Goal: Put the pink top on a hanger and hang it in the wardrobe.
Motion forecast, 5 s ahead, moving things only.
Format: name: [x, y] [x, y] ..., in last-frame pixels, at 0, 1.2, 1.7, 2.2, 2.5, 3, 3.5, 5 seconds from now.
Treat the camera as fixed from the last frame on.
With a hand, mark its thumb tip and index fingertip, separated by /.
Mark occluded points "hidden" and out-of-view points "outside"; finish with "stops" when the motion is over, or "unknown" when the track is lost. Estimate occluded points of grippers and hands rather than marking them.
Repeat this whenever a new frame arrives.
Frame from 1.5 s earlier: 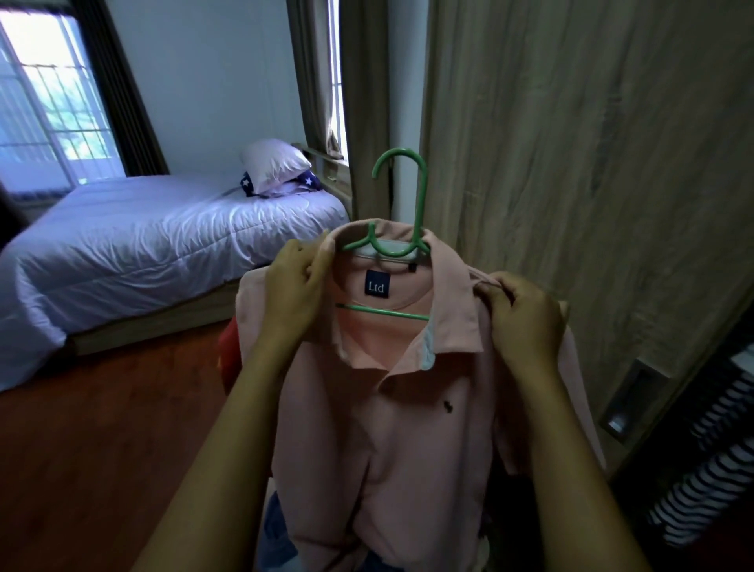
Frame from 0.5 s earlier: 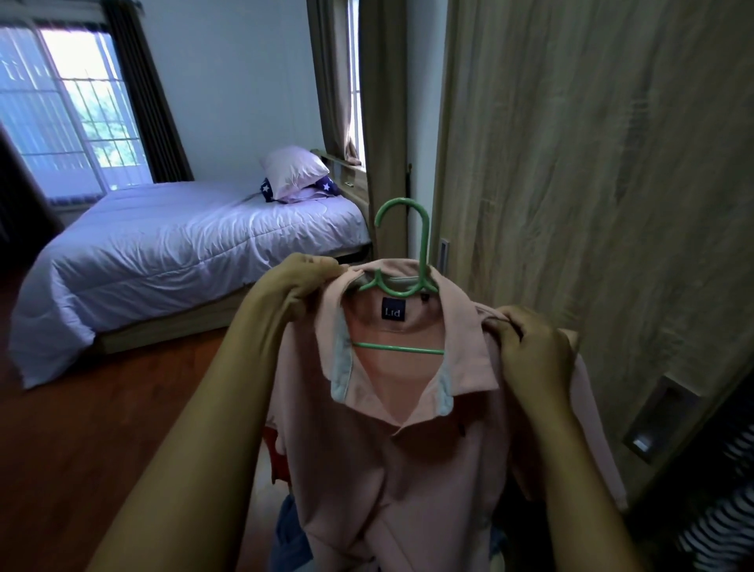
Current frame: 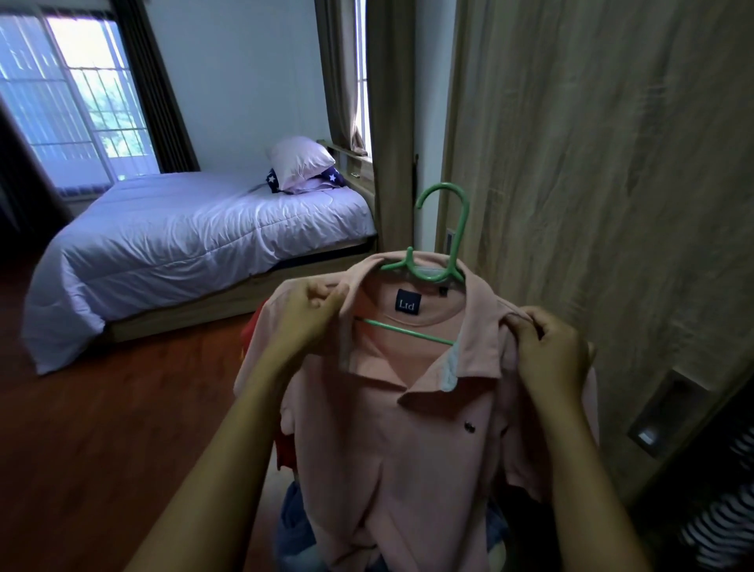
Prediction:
pink polo shirt: [401, 436] [394, 455] [392, 455] [390, 454] [401, 436] [421, 425] [466, 474] outside
green plastic hanger: [426, 275] [407, 301] [412, 299] [417, 298] [431, 280] [454, 248] [520, 296] hidden
left hand: [347, 287]/[334, 303] [390, 280]/[382, 288] unknown

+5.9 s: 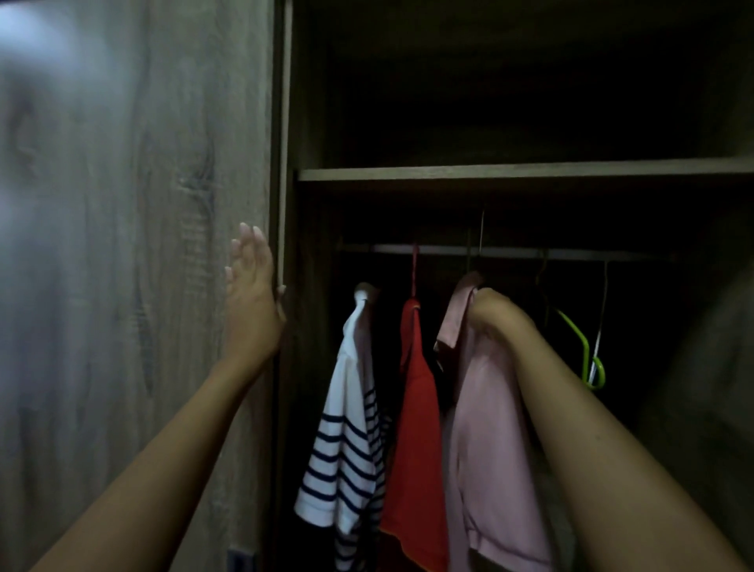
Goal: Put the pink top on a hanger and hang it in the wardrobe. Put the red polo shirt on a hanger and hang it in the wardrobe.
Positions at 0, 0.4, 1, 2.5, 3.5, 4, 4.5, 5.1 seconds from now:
pink polo shirt: [489, 436] [499, 454] [501, 490] stops
green plastic hanger: [469, 269] [479, 281] [480, 290] stops
left hand: [274, 284]/[246, 228] [271, 290]/[246, 232] [245, 327]/[246, 291] unknown
right hand: [468, 313]/[468, 301] [476, 317]/[477, 314] [430, 335]/[435, 310] outside outside unknown

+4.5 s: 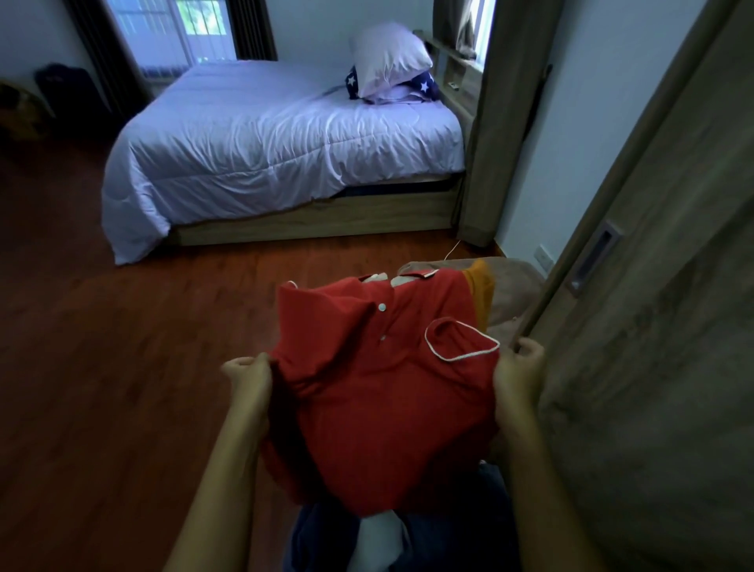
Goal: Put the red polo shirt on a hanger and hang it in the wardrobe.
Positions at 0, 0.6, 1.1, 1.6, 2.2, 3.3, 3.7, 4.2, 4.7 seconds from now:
red polo shirt with white trim: [383, 389] [367, 391] [396, 381] [411, 401] [432, 452] hidden hidden hidden hidden
left hand: [270, 361]/[265, 361] [266, 347]/[239, 337] [385, 285]/[386, 245] [427, 256]/[412, 271] [416, 350]/[421, 344] unknown
right hand: [498, 338]/[511, 329] [433, 256]/[422, 259] unknown

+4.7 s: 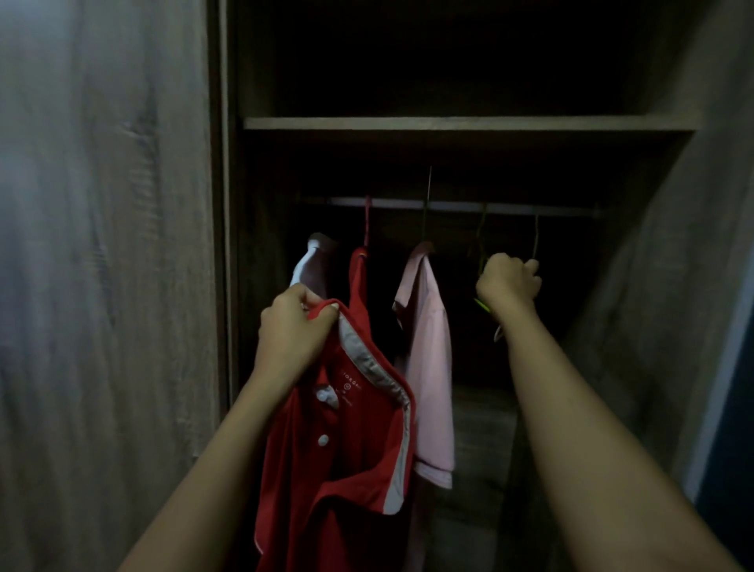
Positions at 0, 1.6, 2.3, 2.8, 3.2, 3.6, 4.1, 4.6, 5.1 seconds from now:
red polo shirt with white trim: [336, 460] outside outside outside outside outside outside outside outside
lime green plastic hanger: [483, 295] [205, 390] outside outside [11, 550] [14, 535] [45, 535] outside outside
left hand: [332, 301]/[325, 310] [29, 384]/[11, 399] outside outside outside outside outside outside outside
right hand: [489, 277]/[497, 273] [290, 475]/[287, 459] outside [137, 562]/outside [137, 552]/outside [140, 543]/[116, 566] [148, 552]/outside [106, 542]/[88, 571] [89, 546]/[74, 563]

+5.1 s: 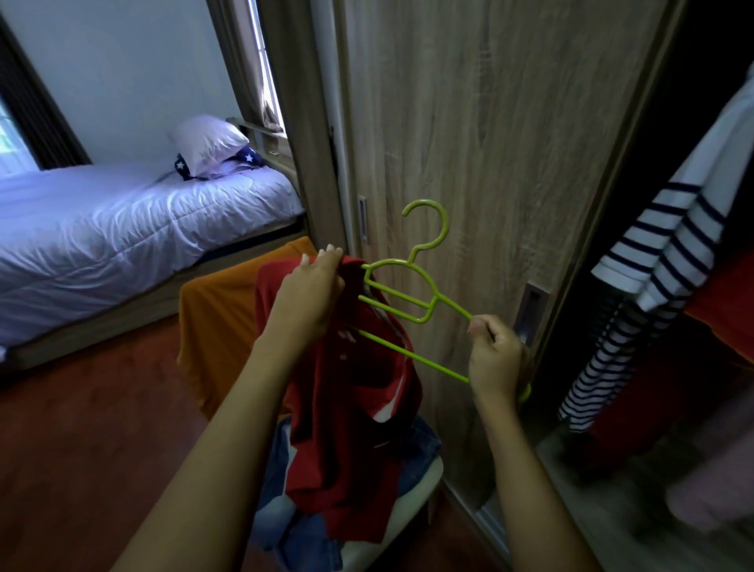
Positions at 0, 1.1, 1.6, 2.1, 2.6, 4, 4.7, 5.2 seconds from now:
red polo shirt with white trim: [348, 401] [320, 416] [322, 422] [353, 427] [370, 419] [351, 424] [359, 436] [351, 437]
lime green plastic hanger: [397, 295] [364, 283] [343, 290] [333, 311] [328, 302] [332, 316] [339, 328] [340, 329]
left hand: [335, 276]/[339, 243] [318, 290]/[309, 284] [280, 298]/[279, 286] [266, 327]/[276, 318] [266, 323]/[276, 314] [291, 317]/[296, 304] [301, 321]/[304, 309] [297, 325]/[304, 314]
right hand: [475, 318]/[464, 325] [427, 342]/[426, 340] [411, 381]/[408, 378] [480, 317]/[486, 306] [486, 310]/[471, 267] [450, 307]/[445, 315] [433, 303]/[422, 311] [419, 322]/[413, 310]

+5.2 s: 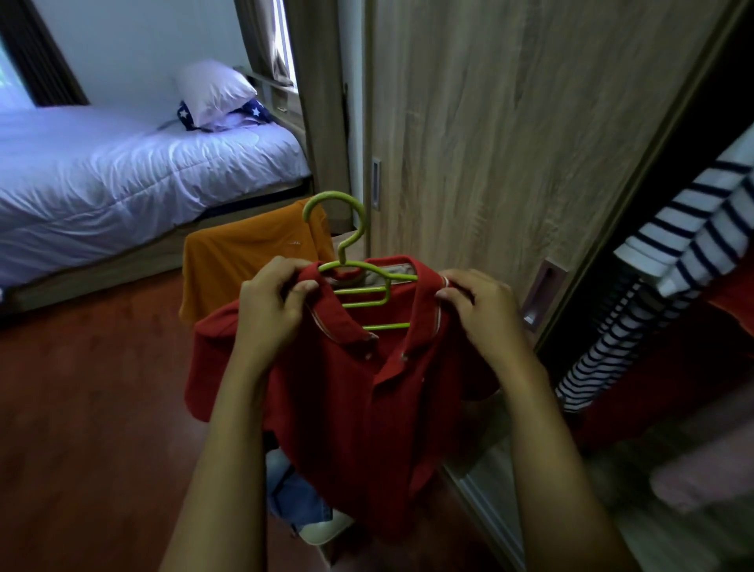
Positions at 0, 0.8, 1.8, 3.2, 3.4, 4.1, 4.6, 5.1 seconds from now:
red polo shirt with white trim: [359, 395] [369, 387] [401, 363] [553, 450] [630, 556] outside outside outside
lime green plastic hanger: [355, 288] [380, 268] [430, 230] [645, 338] [724, 418] outside outside outside
left hand: [312, 280]/[318, 270] [314, 263]/[304, 253] [255, 241]/[256, 238] [543, 261]/[548, 262] [632, 333]/[637, 330] [703, 266]/[722, 231] [737, 54]/outside [737, 10]/outside
right hand: [436, 287]/[430, 275] [446, 267]/[442, 261] [531, 246]/[524, 245] outside/[752, 463] outside outside outside unknown

